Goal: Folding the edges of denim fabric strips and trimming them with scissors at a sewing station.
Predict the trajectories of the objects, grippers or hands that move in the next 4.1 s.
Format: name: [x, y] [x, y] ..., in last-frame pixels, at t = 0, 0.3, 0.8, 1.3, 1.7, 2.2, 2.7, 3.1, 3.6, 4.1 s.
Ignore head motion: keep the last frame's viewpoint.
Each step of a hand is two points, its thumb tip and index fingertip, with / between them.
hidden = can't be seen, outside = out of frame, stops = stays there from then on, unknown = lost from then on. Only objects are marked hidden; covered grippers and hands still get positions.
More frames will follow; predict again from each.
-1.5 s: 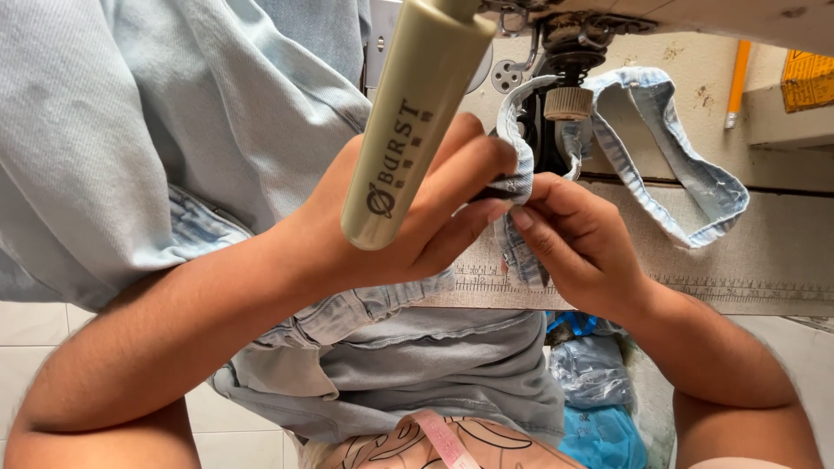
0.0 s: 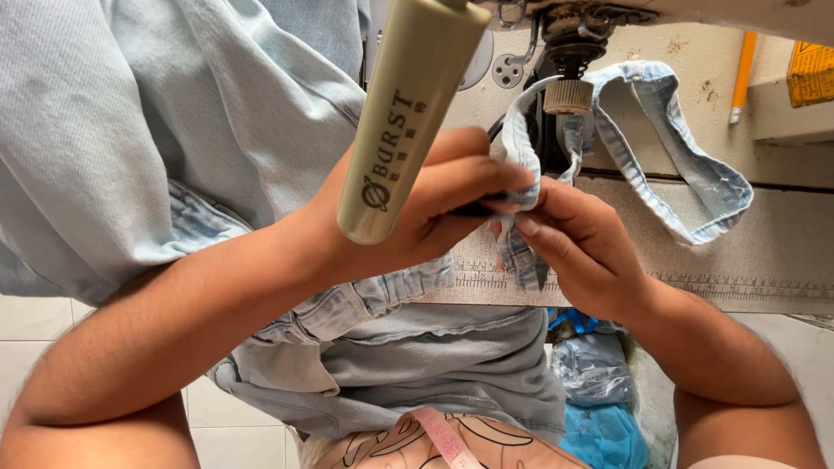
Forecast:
light blue denim hem strip: [524, 180] [515, 186] [543, 175] [536, 176] [500, 211] [517, 192] [526, 209] [512, 204] [509, 218] [515, 248]
small black thread snips: [477, 207] [480, 211] [516, 201] [516, 203] [499, 213] [480, 224] [482, 234] [488, 226] [458, 254] [473, 310]
left hand: [491, 202]/[521, 172] [483, 149]/[478, 177] [516, 214]/[503, 185] [513, 205]/[486, 194] [510, 181]/[474, 193] [466, 199]/[501, 193] [496, 190]/[496, 195] [454, 168]/[461, 194] [443, 259]/[436, 261] [475, 325]/[461, 315]
right hand: [525, 225]/[498, 220] [523, 229]/[496, 238] [548, 204]/[521, 224] [539, 206]/[514, 222] [505, 253]/[494, 275] [524, 227]/[497, 246] [533, 234]/[513, 259] [522, 244]/[507, 270] [522, 260]/[509, 246] [520, 309]/[513, 297]

